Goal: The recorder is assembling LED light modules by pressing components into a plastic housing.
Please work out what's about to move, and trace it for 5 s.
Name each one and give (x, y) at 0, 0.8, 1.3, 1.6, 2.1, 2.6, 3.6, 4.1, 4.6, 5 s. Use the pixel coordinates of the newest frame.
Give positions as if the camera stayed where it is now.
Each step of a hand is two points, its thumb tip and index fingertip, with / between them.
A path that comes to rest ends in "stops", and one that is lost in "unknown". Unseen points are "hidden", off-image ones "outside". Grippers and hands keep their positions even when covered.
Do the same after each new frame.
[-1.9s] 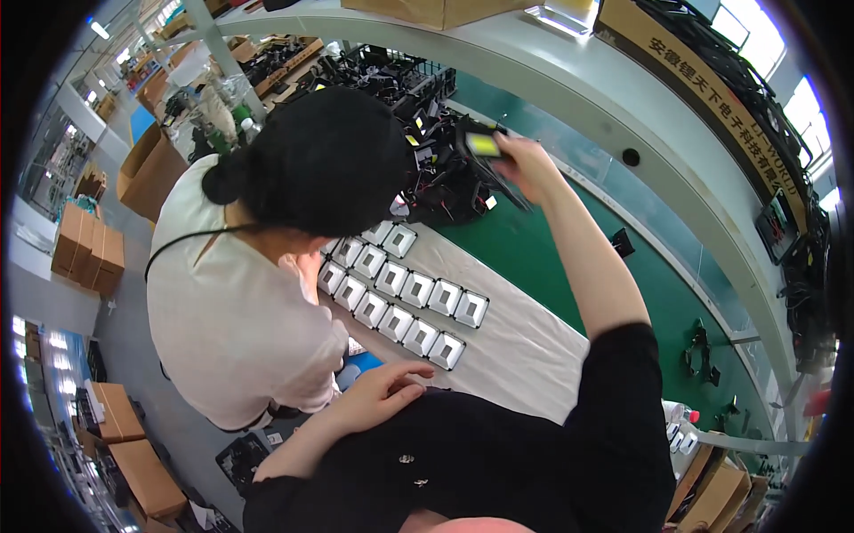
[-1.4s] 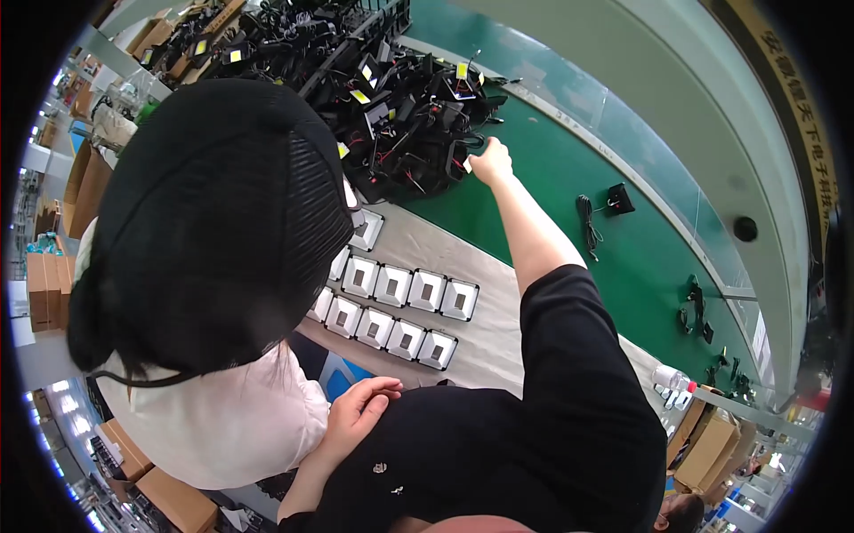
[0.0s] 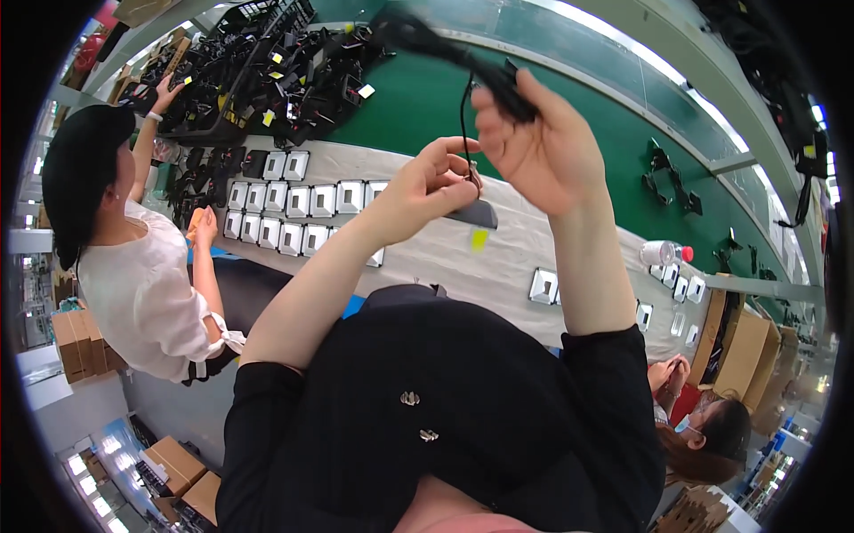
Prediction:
black LED housing with cord: (470, 211) (442, 181) (426, 187) (450, 214) (432, 177) (413, 163) (429, 183) (451, 193) (431, 185) (431, 200)
left hand: (472, 188)/(475, 145) (397, 165)/(453, 156) (408, 206)/(417, 155) (403, 217)/(431, 186) (444, 233)/(428, 148) (425, 189)/(403, 134) (446, 248)/(406, 129) (459, 271)/(430, 156) (427, 221)/(400, 149) (433, 227)/(424, 174)
right hand: (535, 77)/(494, 84) (504, 227)/(531, 193) (499, 212)/(513, 185) (498, 205)/(494, 180) (524, 232)/(521, 202) (514, 244)/(529, 237) (494, 252)/(509, 237) (482, 250)/(485, 231) (486, 250)/(475, 218) (454, 222)/(449, 196)

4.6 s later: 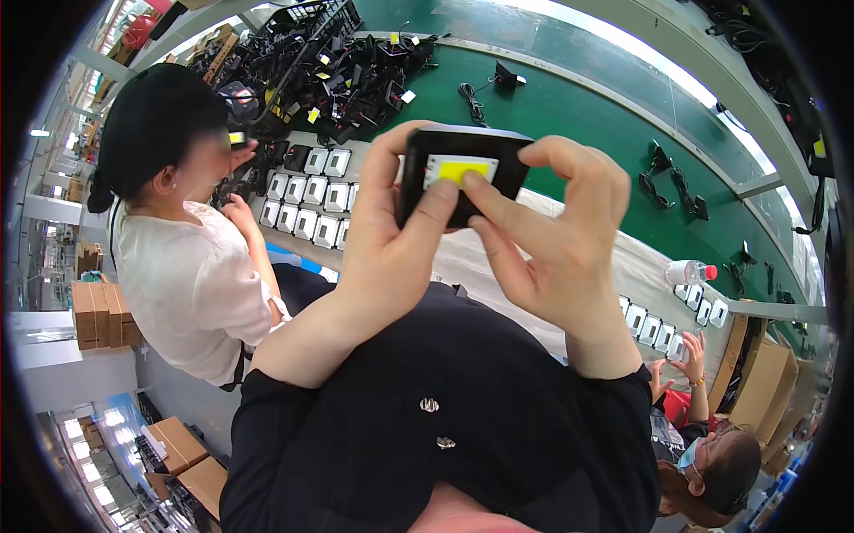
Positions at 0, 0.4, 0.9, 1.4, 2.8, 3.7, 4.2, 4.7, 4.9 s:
black LED housing with cord: (463, 177) (463, 192) (445, 178) (483, 188) (478, 217) (243, 37) hidden hidden hidden
black LED housing with cord: (507, 77) (507, 77) (507, 77) (507, 77) (507, 77) (507, 77) (482, 72) (416, 122) (486, 153)
left hand: (453, 187)/(434, 128) (458, 194)/(453, 148) (456, 172)/(447, 139) (477, 195)/(481, 143) (518, 219)/(513, 168) (347, 260)/(358, 253) (355, 250)/(366, 247) (363, 125)/(418, 132) (430, 132)/(464, 124)
right hand: (505, 221)/(493, 184) (478, 196)/(474, 172) (478, 179)/(471, 150) (493, 186)/(490, 139) (503, 212)/(500, 183) (282, 51)/(296, 51) (457, 85)/(469, 88) (449, 159)/(453, 155) (484, 219)/(488, 213)

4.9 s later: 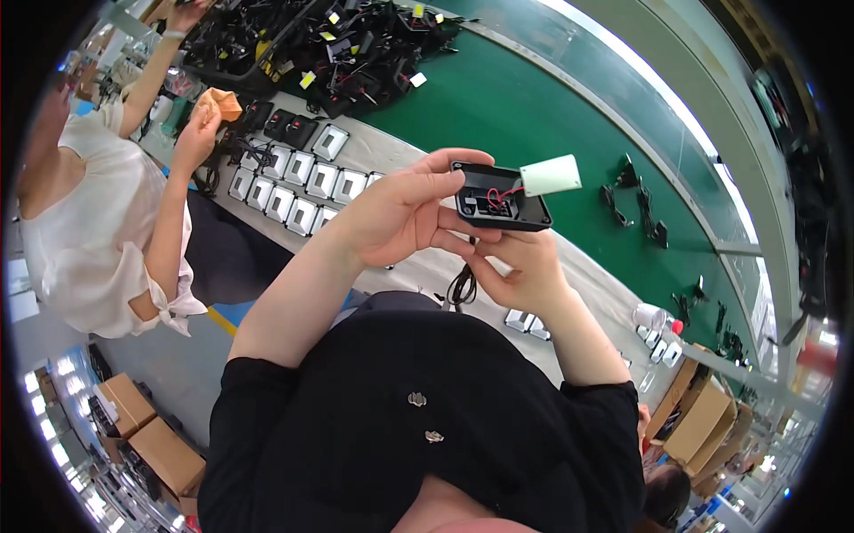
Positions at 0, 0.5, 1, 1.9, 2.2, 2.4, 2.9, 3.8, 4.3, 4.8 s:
black LED housing with cord: (502, 197) (514, 270) (500, 268) (472, 254) (497, 270) (503, 285) (508, 293) (529, 300) (546, 192) (333, 21)
left hand: (453, 169)/(485, 159) (504, 317)/(518, 214) (509, 290)/(506, 223) (491, 258)/(488, 203) (484, 317)/(503, 209) (490, 349)/(509, 224) (490, 364)/(514, 246) (533, 310)/(535, 268) (402, 299)/(414, 284) (355, 292)/(368, 283)
right hand: (481, 256)/(488, 254) (576, 284)/(572, 273) (581, 308)/(590, 309) (550, 309)/(564, 301) (520, 320)/(538, 311) (509, 318)/(523, 315) (508, 326)/(512, 310) (530, 298)/(533, 273) (555, 192)/(546, 186) (330, 38)/(344, 17)

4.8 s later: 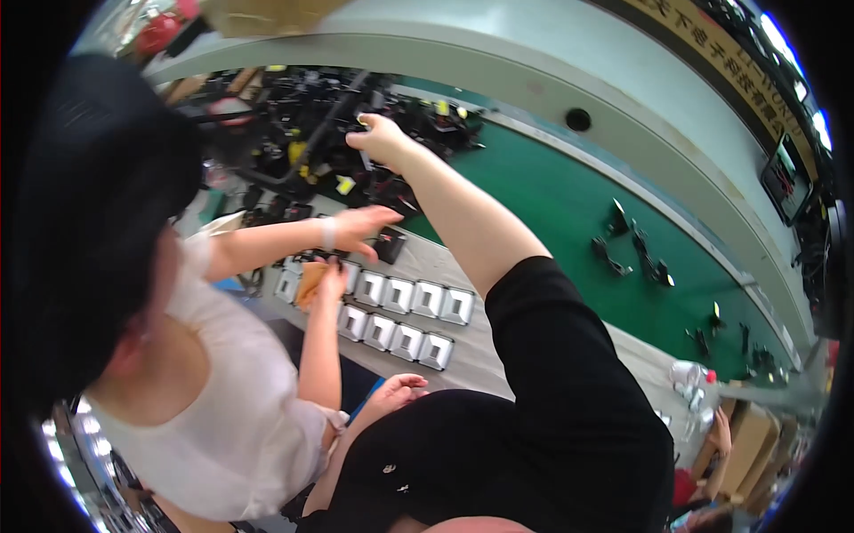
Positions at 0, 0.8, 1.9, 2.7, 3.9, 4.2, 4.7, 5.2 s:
black LED housing with cord: (618, 217) hidden (498, 332) (517, 366) (520, 379) (506, 345) (528, 366) (522, 331)
left hand: (409, 388)/(420, 378) (416, 375)/(422, 368) (501, 391)/(533, 341) (545, 426)/(537, 397) (538, 467)/(559, 401) (541, 444)/(551, 382) (570, 421)/(591, 388) (475, 410)/(466, 352)
right hand: (362, 142)/(372, 119) (592, 209)/(598, 196) (590, 402)/(573, 395) (589, 467)/(572, 471) (578, 460)/(561, 456) (600, 432)/(623, 373) (593, 418)/(607, 378) (518, 362)/(509, 329)

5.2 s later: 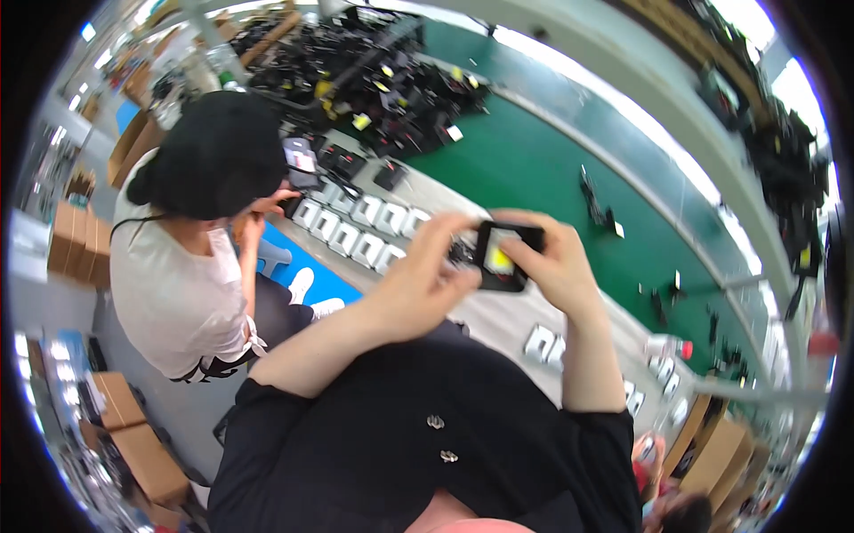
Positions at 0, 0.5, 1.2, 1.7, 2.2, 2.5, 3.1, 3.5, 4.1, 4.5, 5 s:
black LED housing with cord: (610, 221) (610, 221) (608, 213) (577, 202) (523, 297) (473, 336) (426, 322) (418, 320) (437, 359) (438, 388) (434, 383)
left hand: (469, 275)/(467, 228) (379, 290)/(389, 272) (423, 260)/(429, 253) (529, 159)/(530, 145) (514, 277)/(519, 233) (477, 347)/(488, 230) (475, 363)/(448, 223) (478, 360)/(441, 226) (485, 390)/(448, 244) (486, 414)/(451, 275) (484, 403)/(445, 275)
right hand: (506, 243)/(501, 219) (378, 20)/(374, 30) (600, 220)/(603, 218) (575, 236)/(567, 212) (568, 304)/(545, 285) (547, 273)/(539, 260) (483, 309)/(465, 296) (483, 311)/(461, 293) (479, 333)/(462, 320) (485, 346)/(469, 338) (482, 345)/(459, 339)

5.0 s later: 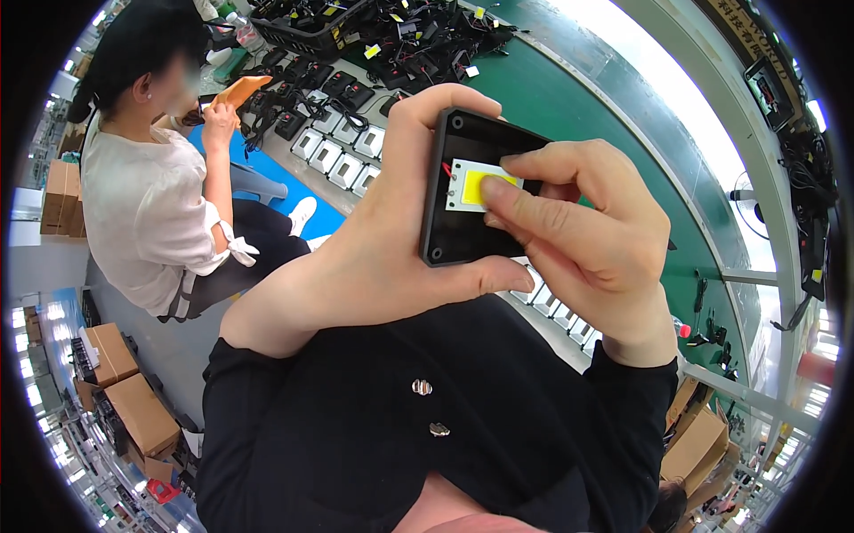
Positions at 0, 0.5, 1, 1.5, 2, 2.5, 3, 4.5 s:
black LED housing with cord: (483, 188) (453, 181) (463, 166) (487, 148) (525, 186) (510, 172) hidden hidden
black LED housing with cord: (672, 236) (672, 236) (672, 236) (672, 236) (672, 236) (672, 236) (672, 236) (588, 102)
left hand: (519, 295)/(484, 96) (441, 198)/(436, 93) (453, 175)/(452, 100) (469, 144)/(448, 110) (534, 202)/(527, 115) (520, 191)/(496, 92) (382, 218)/(391, 185) (545, 86)/(552, 72)
right hand: (515, 220)/(495, 189) (496, 220)/(465, 172) (473, 169)/(467, 142) (493, 148)/(500, 100) (518, 162)/(527, 135) (514, 158)/(510, 130) outside (558, 178)/(582, 120)

